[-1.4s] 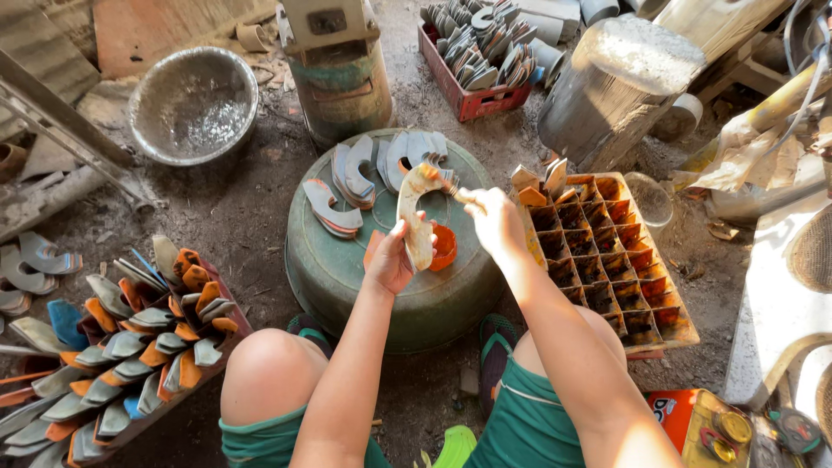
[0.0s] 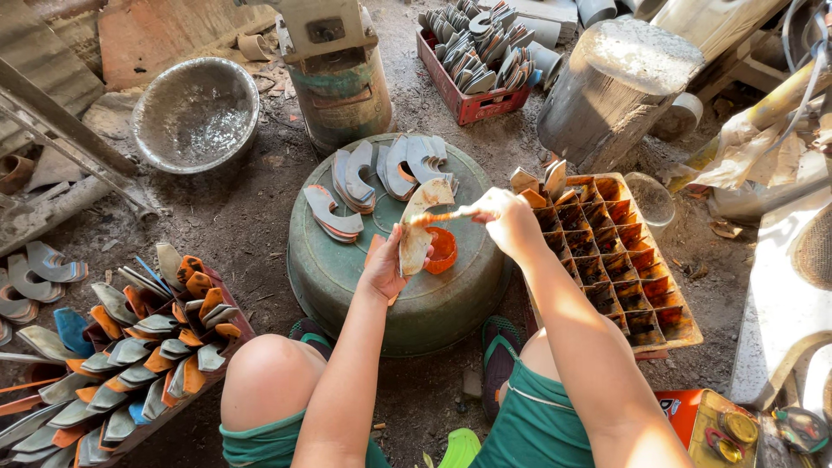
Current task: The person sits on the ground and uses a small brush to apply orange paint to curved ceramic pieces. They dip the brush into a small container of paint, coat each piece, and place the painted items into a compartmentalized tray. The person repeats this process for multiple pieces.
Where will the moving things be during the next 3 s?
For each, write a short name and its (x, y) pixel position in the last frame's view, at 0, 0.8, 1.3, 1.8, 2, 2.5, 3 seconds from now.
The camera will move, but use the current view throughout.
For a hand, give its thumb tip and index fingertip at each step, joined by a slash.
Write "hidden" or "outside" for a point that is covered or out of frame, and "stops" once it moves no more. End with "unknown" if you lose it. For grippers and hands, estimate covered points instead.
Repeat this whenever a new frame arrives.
cream curved ceramic piece: (412, 218) (407, 212) (414, 218) (400, 209) (405, 209) (410, 199) (448, 188)
small paintbrush: (449, 216) (446, 211) (468, 192) (461, 200) (472, 186) (451, 238) (450, 246)
left hand: (395, 224)/(421, 224) (389, 221)/(415, 218) (402, 224)/(424, 220) (389, 222)/(413, 213) (392, 221)/(415, 213) (412, 215)/(406, 203) (433, 218)/(413, 159)
right hand: (484, 218)/(465, 208) (477, 220)/(460, 209) (482, 206)/(478, 194) (481, 211)/(478, 198) (483, 204)/(479, 190) (459, 235)/(466, 234) (448, 234)/(456, 229)

